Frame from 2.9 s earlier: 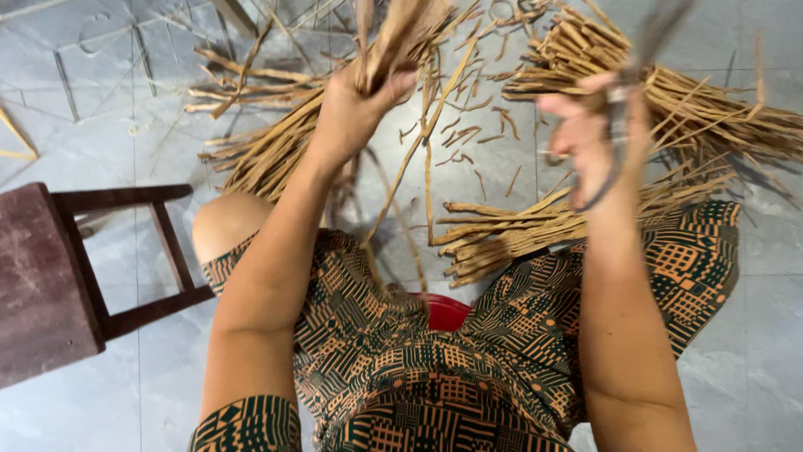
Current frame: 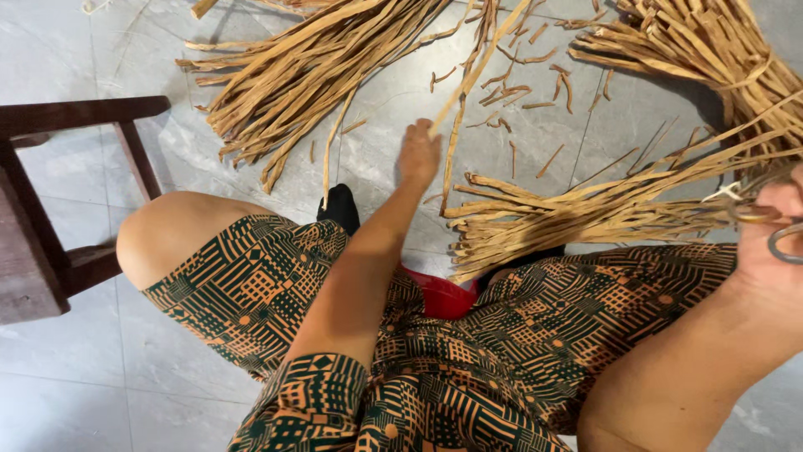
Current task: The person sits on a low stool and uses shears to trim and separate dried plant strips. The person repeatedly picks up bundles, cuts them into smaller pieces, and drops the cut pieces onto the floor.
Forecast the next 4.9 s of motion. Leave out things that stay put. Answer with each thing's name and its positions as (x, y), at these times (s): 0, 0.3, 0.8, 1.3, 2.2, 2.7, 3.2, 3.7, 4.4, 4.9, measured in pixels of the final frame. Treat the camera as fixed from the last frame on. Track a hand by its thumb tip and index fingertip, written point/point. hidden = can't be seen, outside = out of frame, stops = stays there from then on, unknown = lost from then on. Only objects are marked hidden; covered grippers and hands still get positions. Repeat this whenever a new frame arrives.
large metal shears: (778, 223) (784, 229) (787, 230) (774, 236) (786, 212) outside outside outside outside outside
single long dried strip: (477, 69) (488, 62) (463, 59) (548, 64) (499, 60) (499, 60) (499, 60) (499, 60) (499, 60) hidden
bunch of long golden dried strips: hidden hidden hidden hidden (369, 102) (374, 80) (366, 85) (389, 84) (375, 55) (495, 57)
left hand: (438, 141)/(427, 127) (443, 160)/(442, 140) (404, 136)/(403, 129) (463, 132)/(463, 127) (333, 136)/(328, 127) (370, 119)/(365, 109) (376, 106)/(378, 89) (386, 127)/(388, 113) (403, 81)/(393, 78) (468, 91)/(466, 71)

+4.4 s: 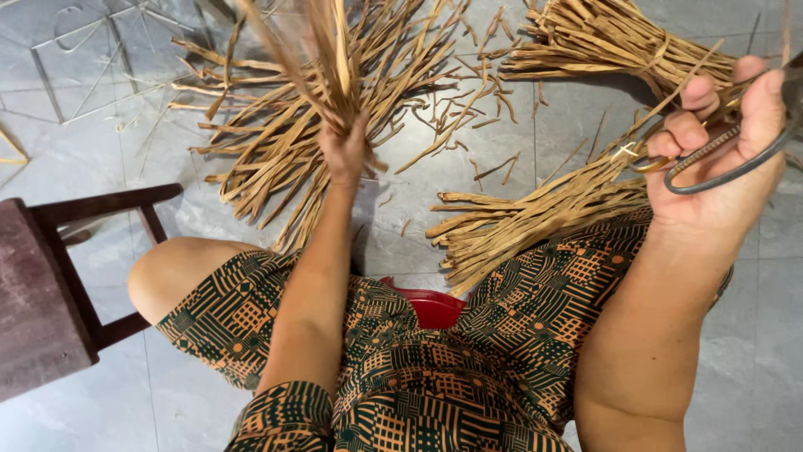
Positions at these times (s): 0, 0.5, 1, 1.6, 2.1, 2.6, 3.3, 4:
large metal shears: (734, 132) (758, 133) (778, 114) (576, 109) (485, 120) (530, 126) (486, 118) (468, 155)
bunch of long golden dried strips: (339, 100) (444, 85) (470, 95) (471, 82) (443, 87) (461, 79) (446, 64) (437, 61)
left hand: (366, 116)/(357, 116) (428, 117)/(423, 101) (446, 142)/(442, 136) (496, 59)/(514, 47) (460, 41)/(477, 25) (471, 26)/(472, 3) (475, 38)/(475, 12) (459, 27)/(462, 19)
right hand: (773, 97)/(742, 101) (794, 128)/(763, 123) (779, 122)/(756, 113) (532, 114)/(564, 96) (458, 144)/(477, 127) (518, 115)/(507, 116) (467, 140)/(496, 124) (453, 173)/(481, 151)

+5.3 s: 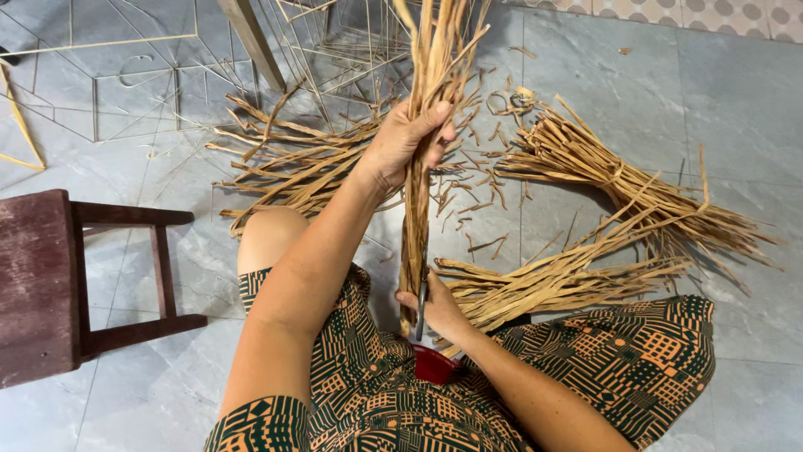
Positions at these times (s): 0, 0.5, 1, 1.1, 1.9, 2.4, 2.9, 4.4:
large metal shears: (420, 308) (490, 238) (518, 201) (517, 202) (534, 208) (549, 209) (551, 213) (653, 177)
bunch of long golden dried strips: (422, 151) (374, 137) (421, 172) (417, 169) (431, 178) (420, 172) (413, 169) (404, 187)
left hand: (444, 105)/(450, 112) (401, 122)/(408, 117) (444, 184)/(444, 183) (441, 181)/(444, 175) (452, 201)/(450, 195) (438, 182)/(429, 198) (428, 178)/(424, 190) (396, 208)/(399, 196)
right hand: (397, 296)/(410, 273) (465, 249)/(480, 219) (491, 221)/(499, 202) (493, 223)/(499, 206) (502, 226)/(526, 200) (514, 226)/(539, 198) (517, 232)/(540, 208) (612, 197)/(626, 184)

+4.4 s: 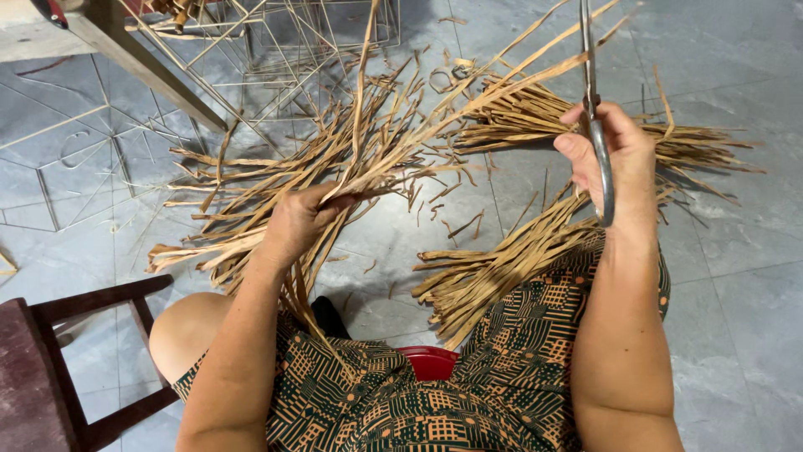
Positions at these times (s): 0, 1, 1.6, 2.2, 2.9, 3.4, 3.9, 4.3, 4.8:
large metal shears: (592, 107) (506, 145) (606, 118) (603, 119) (558, 141) (566, 123) (453, 156) (445, 164) (474, 153)
bunch of long golden dried strips: (351, 182) (345, 214) (337, 181) (344, 187) (338, 207) (304, 183) (318, 169) (332, 176) (369, 176)
left hand: (350, 205)/(350, 193) (355, 219)/(364, 201) (326, 200)/(330, 184) (319, 208)/(324, 189) (327, 221)/(330, 196) (312, 192)/(323, 194) (324, 164)/(337, 169) (330, 170)/(357, 185) (375, 162)/(398, 162)
right hand: (556, 139)/(569, 121) (477, 168)/(489, 141) (567, 142)/(572, 126) (566, 140)/(576, 127) (534, 164)/(532, 137) (541, 144)/(537, 131) (429, 195)/(431, 169) (428, 196)/(422, 170) (429, 190)/(445, 147)

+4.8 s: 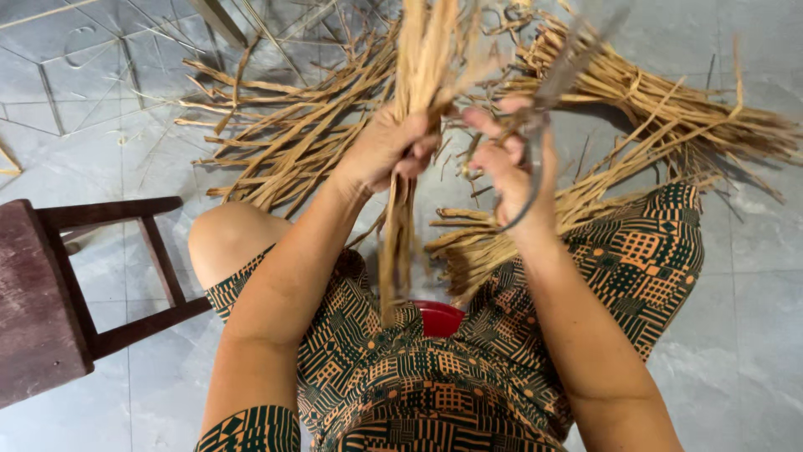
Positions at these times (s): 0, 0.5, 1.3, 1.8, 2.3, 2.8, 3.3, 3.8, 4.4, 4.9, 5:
large metal shears: (537, 116) (475, 172) (763, 219) (756, 232) (716, 214) (679, 197) (688, 185) (678, 162) (666, 157) (675, 160) (676, 152)
bunch of long golden dried strips: (414, 126) (458, 139) (537, 154) (569, 211) hidden hidden hidden hidden hidden hidden hidden
small bunch of brown dried strips: hidden hidden hidden hidden hidden (353, 173) (341, 149) (348, 155) (323, 121) (345, 143) (353, 140)
left hand: (425, 110)/(447, 115) (478, 102)/(461, 81) (552, 163)/(552, 137) (505, 251)/(510, 218) (383, 182)/(361, 160) (341, 194)/(336, 187) (337, 157)/(335, 148) (331, 169)/(329, 161) (342, 110)/(337, 107) (376, 143)/(373, 140) (383, 148)/(381, 145)
right hand: (479, 150)/(503, 105) (442, 170)/(461, 137) outside/(791, 159) outside/(785, 191) unknown

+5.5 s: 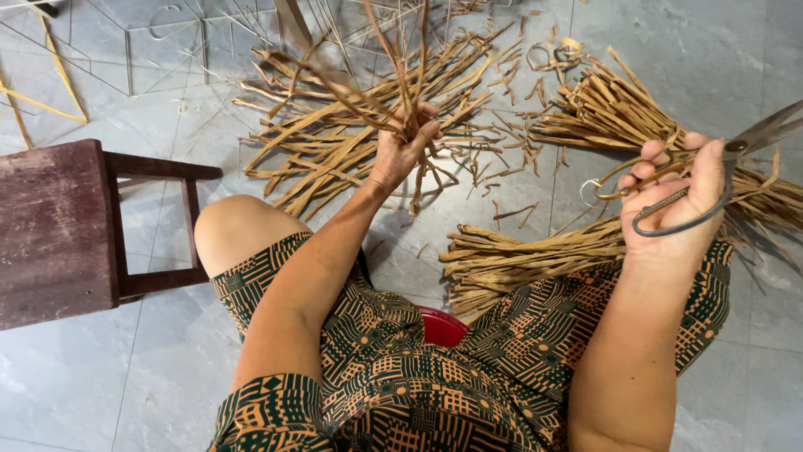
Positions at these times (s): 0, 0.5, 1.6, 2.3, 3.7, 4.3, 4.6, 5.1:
large metal shears: (715, 161) (700, 140) (539, 136) (610, 141) (645, 137) (586, 150) (578, 144) (588, 147)
small bunch of brown dried strips: (408, 116) (422, 77) (457, 122) (425, 123) (432, 164) (417, 164) (417, 160) (399, 143)
left hand: (437, 126)/(436, 116) (437, 70)/(453, 71) (457, 137)/(439, 153) (420, 136)/(401, 167) (426, 175)/(429, 188) (428, 176)/(424, 172) (427, 178)/(420, 167) (418, 160)/(407, 136)
right hand: (723, 150)/(694, 146) (652, 144)/(669, 124) (509, 169)/(531, 130) (563, 157)/(585, 138) (611, 147)/(622, 143) (554, 172)/(572, 141) (548, 169)/(562, 149) (557, 160)/(569, 142)

